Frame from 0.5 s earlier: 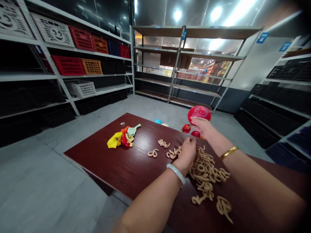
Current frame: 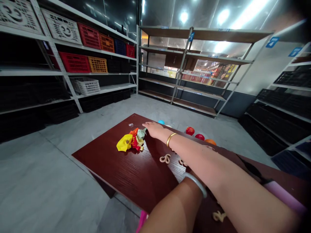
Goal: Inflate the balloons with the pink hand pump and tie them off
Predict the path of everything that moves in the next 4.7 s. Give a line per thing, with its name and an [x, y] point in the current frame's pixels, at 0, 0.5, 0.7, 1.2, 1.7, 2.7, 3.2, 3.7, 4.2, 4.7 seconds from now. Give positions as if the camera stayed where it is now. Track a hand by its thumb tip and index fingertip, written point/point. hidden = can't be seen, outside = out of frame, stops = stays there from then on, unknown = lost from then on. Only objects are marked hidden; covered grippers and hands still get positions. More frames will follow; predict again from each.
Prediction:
pale green balloon: [141, 133] [159, 126] [177, 129] [225, 146] [216, 141] [217, 144] [229, 151] [230, 151] [239, 152] [234, 152]
pink hand pump: [277, 192] [277, 192] [277, 192] [277, 192] [277, 194] [243, 179] [245, 181] [250, 182] [255, 188] [255, 185]
right hand: [151, 130]/[143, 127] [164, 123]/[164, 126] [182, 122]/[181, 123] [222, 147]/[214, 143] [261, 186]/[265, 174] [234, 175]/[235, 154] [239, 179]/[236, 156] [242, 180]/[241, 161] [247, 186]/[241, 163] [249, 186]/[241, 164]

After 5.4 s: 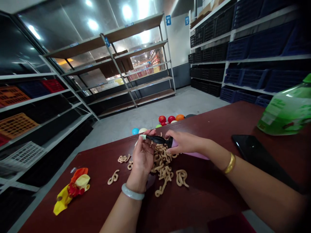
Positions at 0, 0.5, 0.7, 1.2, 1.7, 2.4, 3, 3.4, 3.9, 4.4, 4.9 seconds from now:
pale green balloon: [139, 140] [138, 141] [141, 140] [146, 140] [142, 141] [127, 142] [117, 147] [96, 140] [121, 134] [97, 142] [114, 136]
pink hand pump: [179, 146] [181, 148] [183, 147] [183, 146] [181, 148] [170, 147] [173, 145] [177, 141] [172, 146] [175, 145] [171, 146]
left hand: [144, 135]/[148, 132] [147, 136]/[147, 137] [152, 138]/[151, 138] [155, 138]/[157, 136] [151, 137]/[157, 136] [139, 136]/[142, 136] [130, 136]/[132, 139] [117, 137]/[121, 139] [143, 137]/[144, 139] [117, 137]/[121, 140] [138, 135]/[139, 139]
right hand: [169, 152]/[165, 139] [169, 155]/[166, 142] [173, 155]/[168, 144] [173, 153]/[168, 142] [170, 155]/[165, 141] [163, 154]/[165, 140] [169, 150]/[170, 143] [171, 146]/[174, 140] [165, 151]/[168, 144] [169, 151]/[171, 144] [164, 150]/[167, 143]

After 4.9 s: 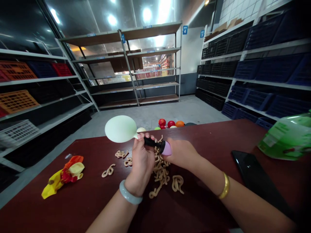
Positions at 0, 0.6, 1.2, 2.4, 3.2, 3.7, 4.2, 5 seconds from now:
pale green balloon: [121, 129] [113, 133] [97, 133] [103, 135] [88, 135] [116, 135] [92, 138] [90, 136]
left hand: [144, 133]/[143, 137] [137, 133]/[136, 137] [124, 131]/[122, 134] [132, 132]/[133, 136] [119, 130]/[120, 134] [147, 136]/[147, 139] [124, 132]/[124, 136] [121, 131]/[119, 135]
right hand: [164, 153]/[168, 146] [170, 153]/[172, 146] [169, 150]/[172, 144] [169, 156]/[171, 149] [171, 151]/[174, 146] [165, 155]/[168, 148] [171, 152]/[174, 146] [170, 150]/[173, 145]

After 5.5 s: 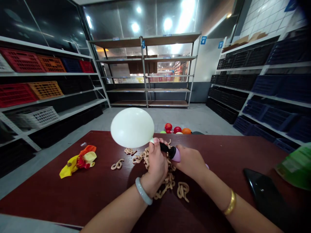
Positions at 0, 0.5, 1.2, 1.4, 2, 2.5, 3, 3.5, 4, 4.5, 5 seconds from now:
pale green balloon: [132, 127] [108, 126] [118, 135] [108, 125] [134, 129] [109, 127] [134, 129] [109, 129] [122, 133] [113, 126] [105, 132]
left hand: [158, 138]/[159, 142] [134, 128]/[132, 132] [153, 134]/[154, 138] [136, 129]/[136, 133] [159, 139]/[159, 143] [134, 129]/[134, 132] [159, 137]/[159, 141] [135, 128]/[135, 132] [152, 135]/[151, 139] [145, 131]/[146, 134] [143, 132]/[143, 135]
right hand: [174, 159]/[177, 153] [177, 156]/[181, 151] [170, 157]/[176, 152] [175, 157]/[180, 152] [174, 159]/[178, 154] [177, 157]/[181, 151] [176, 158]/[179, 152] [178, 155]/[181, 151] [178, 158]/[180, 152] [174, 157]/[179, 152] [179, 156]/[183, 151]

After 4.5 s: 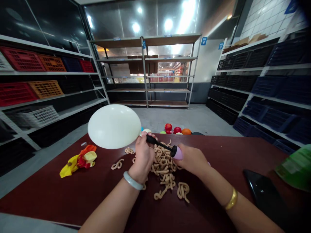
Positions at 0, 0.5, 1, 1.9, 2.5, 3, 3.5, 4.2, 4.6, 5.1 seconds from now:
pale green balloon: [115, 126] [106, 132] [122, 124] [130, 130] [103, 127] [130, 133] [107, 129] [134, 130] [107, 123] [133, 123]
left hand: [146, 131]/[146, 134] [144, 132]/[144, 135] [154, 135]/[153, 139] [159, 139]/[159, 143] [135, 128]/[135, 132] [162, 139]/[162, 143] [135, 128]/[136, 132] [161, 139]/[162, 143] [137, 131]/[137, 133] [160, 139]/[159, 142]

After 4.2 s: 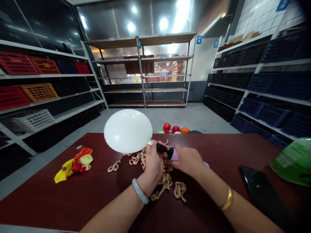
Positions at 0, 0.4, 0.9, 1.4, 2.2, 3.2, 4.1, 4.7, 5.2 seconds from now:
pale green balloon: [128, 131] [101, 125] [127, 124] [126, 132] [115, 124] [196, 118] [132, 108] [140, 107] [145, 123]
pink hand pump: [179, 156] [180, 155] [180, 156] [176, 156] [196, 150] [198, 157] stops
left hand: [157, 139]/[157, 143] [132, 132]/[132, 134] [156, 139]/[155, 142] [152, 139]/[153, 141] [141, 134]/[141, 137] [174, 150]/[170, 158] [138, 131]/[138, 131] [138, 132]/[138, 132] [152, 139]/[152, 138]
right hand: [169, 160]/[176, 153] [172, 161]/[178, 154] [168, 162]/[176, 154] [169, 160]/[164, 146] [188, 151]/[189, 143] [174, 147]/[170, 148] unknown

